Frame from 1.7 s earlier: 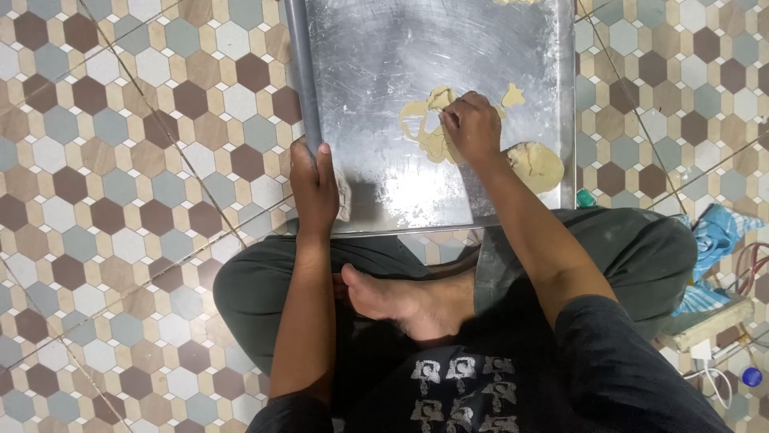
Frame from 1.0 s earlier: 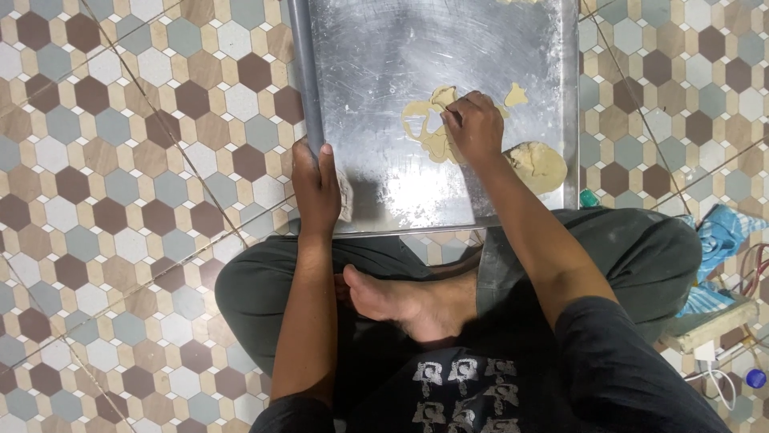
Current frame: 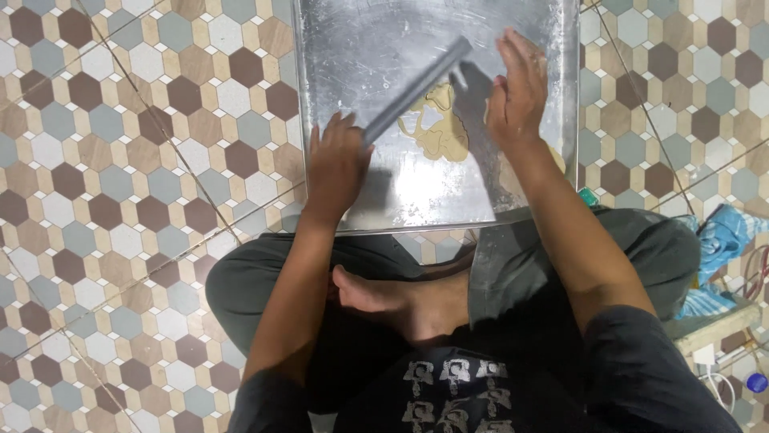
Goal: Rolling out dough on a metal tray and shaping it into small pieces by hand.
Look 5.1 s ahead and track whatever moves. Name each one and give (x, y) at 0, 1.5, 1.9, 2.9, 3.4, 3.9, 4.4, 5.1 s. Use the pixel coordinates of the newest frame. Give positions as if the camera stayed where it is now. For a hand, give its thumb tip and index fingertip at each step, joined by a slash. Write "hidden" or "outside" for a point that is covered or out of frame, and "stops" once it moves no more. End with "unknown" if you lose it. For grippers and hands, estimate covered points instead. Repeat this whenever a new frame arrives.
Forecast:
gray rolling pin: (402, 101) (427, 94) (430, 92) (429, 103) (430, 104) (422, 93) (425, 102) (428, 100)
left hand: (373, 147)/(361, 138) (403, 109)/(386, 90) (406, 84)/(391, 57) (410, 99)/(396, 72) (408, 103)/(394, 75) (396, 75)/(382, 52) (403, 92)/(390, 64) (406, 90)/(392, 66)
right hand: (501, 76)/(497, 42) (450, 66)/(458, 35) (451, 63)/(464, 26) (455, 81)/(474, 52) (455, 86)/(476, 62) (448, 61)/(462, 28) (450, 72)/(471, 42) (455, 73)/(476, 43)

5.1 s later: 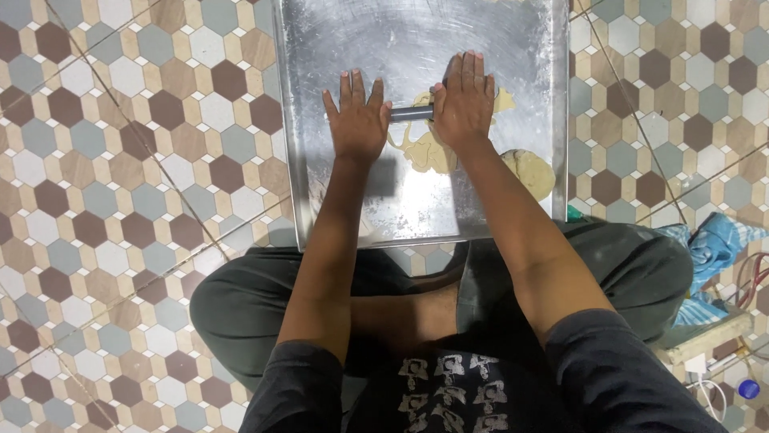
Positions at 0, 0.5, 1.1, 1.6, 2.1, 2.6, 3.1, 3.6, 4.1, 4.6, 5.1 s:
gray rolling pin: (413, 113) (407, 102) (410, 116) (409, 110) (405, 98) (407, 110) (405, 103) (403, 100) (403, 113) (404, 99) (402, 99)
left hand: (390, 104)/(376, 80) (379, 80)/(367, 55) (386, 107)/(370, 79) (381, 95)/(366, 69) (376, 73)/(359, 45) (382, 97)/(363, 69) (378, 81)/(360, 57) (375, 76)/(359, 50) (378, 98)/(360, 71) (373, 71)/(358, 44) (374, 76)/(360, 45)
right hand: (439, 86)/(459, 55) (433, 63)/(451, 29) (440, 95)/(462, 62) (440, 88)/(459, 47) (435, 65)/(452, 20) (434, 87)/(458, 55) (431, 67)/(452, 32) (428, 62)/(449, 25) (430, 88)/(456, 59) (428, 55)/(450, 19) (429, 63)/(452, 27)

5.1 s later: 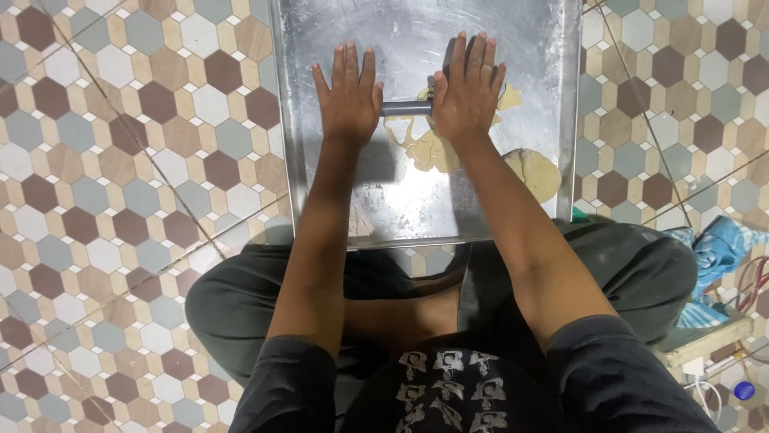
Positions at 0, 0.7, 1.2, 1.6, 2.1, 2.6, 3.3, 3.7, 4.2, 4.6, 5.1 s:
gray rolling pin: (408, 107) (411, 113) (412, 113) (420, 142) (424, 141) (314, 97) (305, 79) (306, 79) (311, 76) (312, 83) (314, 85)
left hand: (380, 83)/(367, 49) (386, 97)/(377, 64) (375, 116)/(375, 105) (396, 155)/(387, 111) (386, 155)/(377, 140) (311, 148)/(300, 149) (303, 133)/(295, 134) (304, 131)/(296, 133) (308, 132)/(299, 134) stops
right hand: (439, 71)/(464, 35) (442, 88)/(464, 55) (436, 91)/(466, 44) (532, 171)/(587, 109) (568, 177)/(624, 141) (451, 136)/(447, 128) (436, 117)/(437, 114) (436, 115)/(439, 111) (432, 117)/(435, 113) (446, 111)/(431, 85) (440, 117)/(434, 93)

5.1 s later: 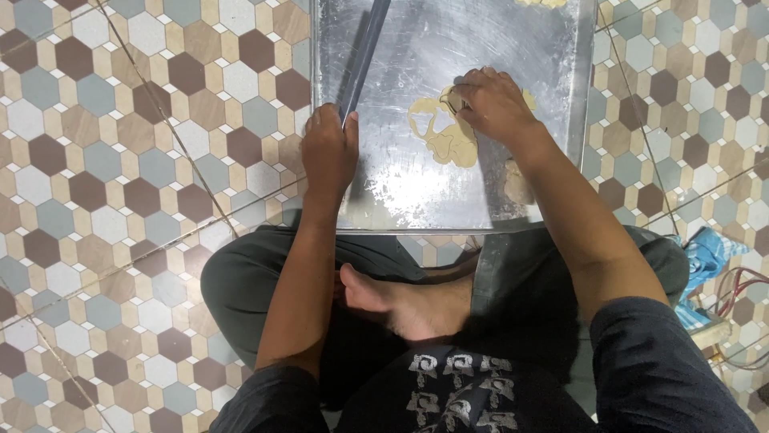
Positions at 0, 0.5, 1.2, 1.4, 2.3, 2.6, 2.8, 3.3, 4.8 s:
gray rolling pin: (359, 67) (361, 67) (377, 95) (378, 96) (377, 97) (381, 97) (388, 103) (387, 98) (372, 97)
left hand: (351, 116)/(341, 115) (351, 118)/(341, 116) (367, 125)/(352, 119) (368, 126)/(354, 122) (367, 127)/(354, 122) (364, 127)/(353, 122) (360, 125)/(353, 124) (368, 126)/(360, 123) (456, 105)/(445, 79)
right hand: (465, 113)/(459, 90) (464, 109)/(456, 88) (463, 109)/(456, 90) (469, 105)/(454, 85) (466, 101)/(453, 93) (484, 85)/(472, 68) (488, 91)/(477, 86) (476, 93)/(472, 93) (494, 94)/(485, 95)

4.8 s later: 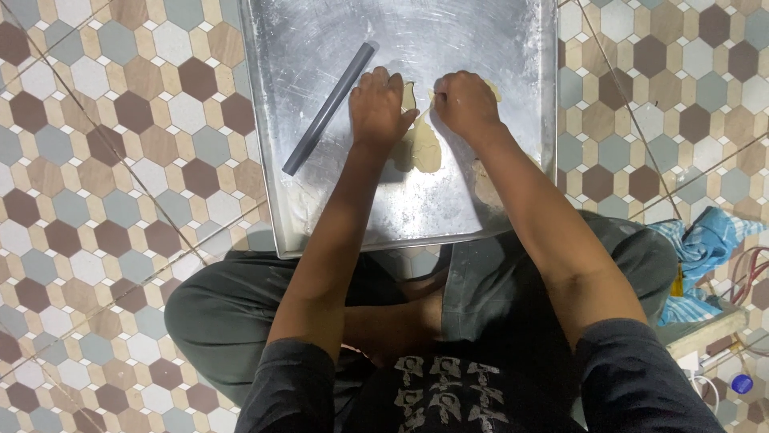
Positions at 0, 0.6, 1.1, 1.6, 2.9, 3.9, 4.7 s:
small bell-shaped cutter with dough: (407, 94) (396, 99) (401, 96) (404, 93) (406, 92) (444, 79) (451, 81)
left hand: (412, 112)/(395, 86) (372, 117)/(373, 108) (376, 124)/(377, 103) (376, 131)/(379, 100) (286, 208)/(286, 179) (300, 203)/(302, 175) (301, 201)/(307, 180)
right hand: (447, 98)/(439, 100) (409, 110)/(399, 86) (410, 107)/(404, 86) (413, 104)/(404, 85) (403, 106)/(408, 80) (447, 90)/(451, 59) (427, 149)/(433, 144)

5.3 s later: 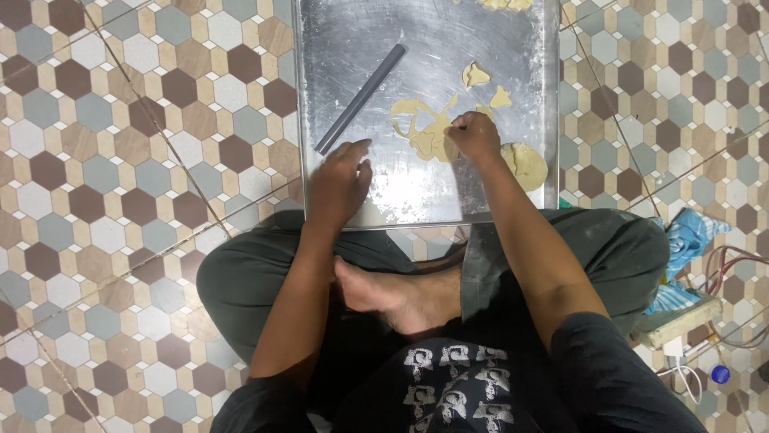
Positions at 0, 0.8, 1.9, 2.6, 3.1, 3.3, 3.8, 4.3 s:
left hand: (363, 166)/(368, 145) (463, 177)/(441, 167) (457, 174)/(442, 142) (456, 176)/(445, 142) (450, 176)/(444, 144) stops

